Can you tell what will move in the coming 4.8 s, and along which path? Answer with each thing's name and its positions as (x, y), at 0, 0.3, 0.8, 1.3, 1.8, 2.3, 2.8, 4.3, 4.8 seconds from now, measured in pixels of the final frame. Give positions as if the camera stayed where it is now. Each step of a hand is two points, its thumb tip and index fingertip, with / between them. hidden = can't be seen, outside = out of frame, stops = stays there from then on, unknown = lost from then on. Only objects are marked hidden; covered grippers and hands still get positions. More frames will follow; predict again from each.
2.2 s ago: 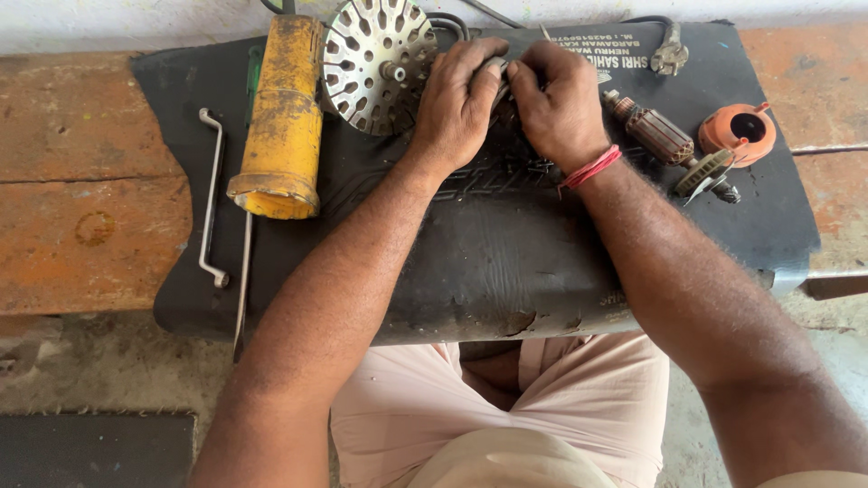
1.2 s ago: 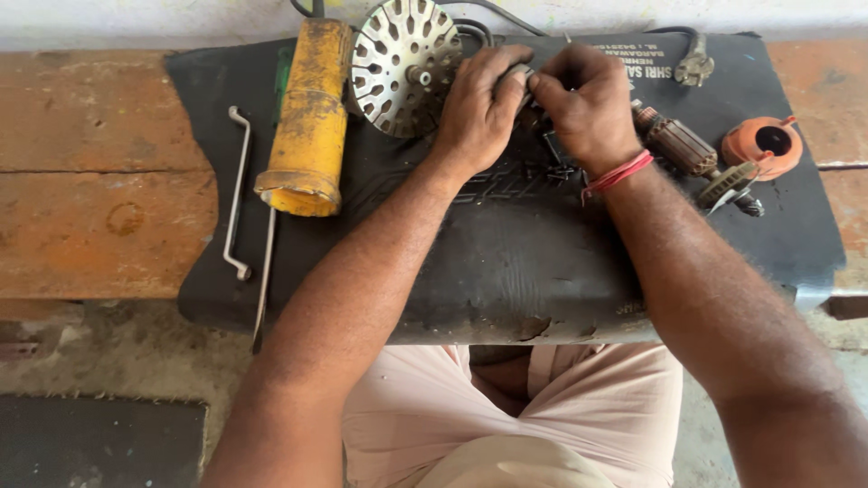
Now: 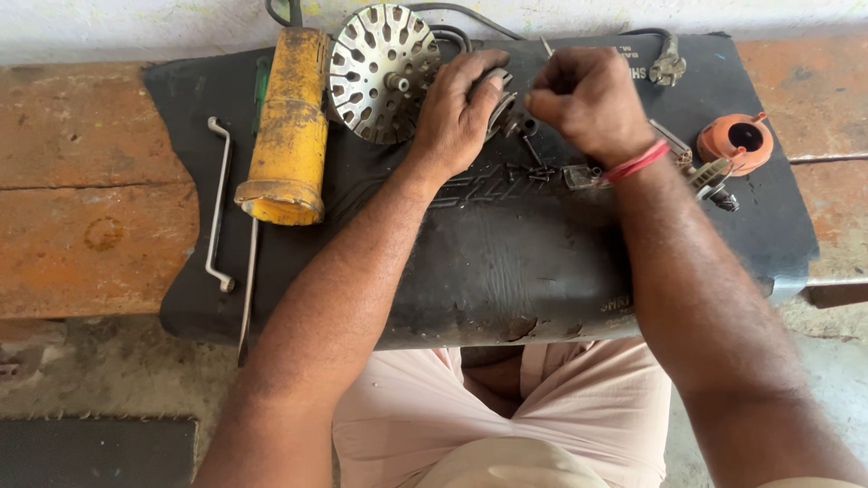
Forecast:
metal gearbox housing: (480, 100) (479, 102) (476, 101) (482, 104) (476, 98) (476, 98) (489, 102) (569, 53) (523, 65)
bevel gear and spindle assembly: (505, 110) (502, 107) (498, 104) (534, 99) (553, 53) (519, 77) (442, 29) (521, 101) (509, 101)
left hand: (496, 79)/(502, 57) (495, 76)/(501, 55) (481, 68)/(499, 55) (481, 69)/(497, 57) (515, 115)/(477, 15) (526, 122)/(504, 53) (479, 64)/(411, 10) (553, 143)/(516, 21) (537, 120)/(486, 13)
right hand: (529, 104)/(534, 99) (537, 162)/(543, 140) (489, 139)/(519, 120) (533, 124)/(542, 106) (563, 90)/(547, 69) (534, 111)/(518, 90) (454, 138)/(504, 49) (517, 77)/(610, 11) (565, 99)/(554, 18)

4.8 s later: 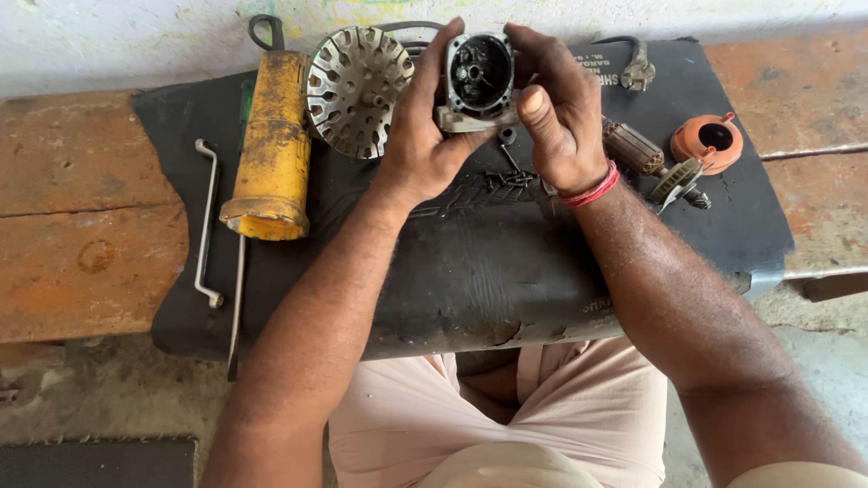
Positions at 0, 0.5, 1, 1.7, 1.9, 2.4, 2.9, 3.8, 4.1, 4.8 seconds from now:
metal gearbox housing: (479, 79) (419, 68) (415, 61) (462, 114) (463, 122) (452, 110) (461, 107) (472, 115) stops
bevel gear and spindle assembly: (480, 112) (471, 112) (462, 113) (581, 70) stops
yellow-handled screwdriver: (543, 145) (543, 145) (543, 145) (543, 145) (543, 145) (532, 126) (545, 111) (558, 72) (581, 83) (567, 69)
left hand: (506, 129)/(451, 31) (463, 116)/(411, 13) (447, 97)/(386, 16) (483, 161)/(473, 68) (482, 166)/(476, 70) (453, 148)/(448, 50) (494, 154)/(460, 56) (480, 140)/(469, 44) (479, 139)/(479, 45) (472, 146)/(485, 53)
right hand: (523, 108)/(514, 33) (510, 88)/(506, 17) (440, 131)/(459, 49) (549, 83)/(600, 30) (550, 49)/(597, 10) (545, 108)/(551, 92) (564, 68)/(556, 47) (517, 73)/(515, 87) (503, 102)/(507, 92) (505, 121)/(501, 116)

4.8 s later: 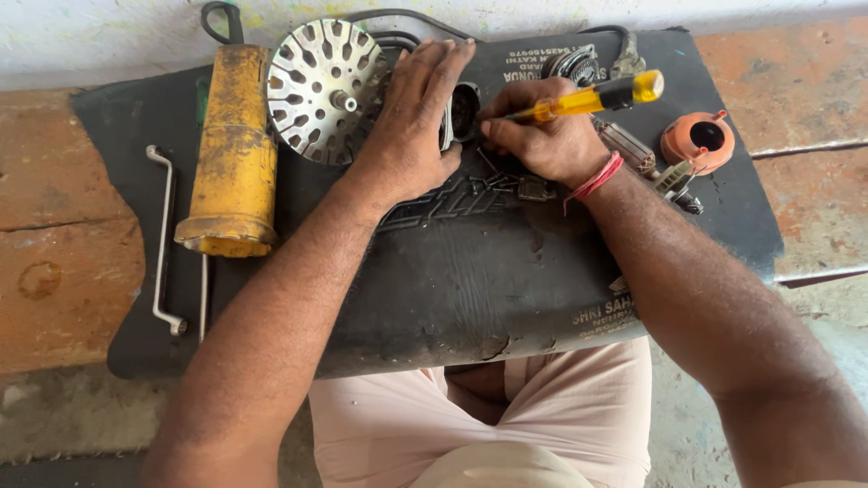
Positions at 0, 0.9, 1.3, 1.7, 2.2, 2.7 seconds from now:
yellow-handled screwdriver: (572, 103) (565, 103) (570, 91) (565, 100) (557, 93) (573, 82)
right hand: (492, 122)/(488, 116) (479, 116)/(480, 115) (479, 113)/(481, 106) (482, 116)/(482, 113) (481, 105)/(486, 100) (488, 102)/(493, 102)

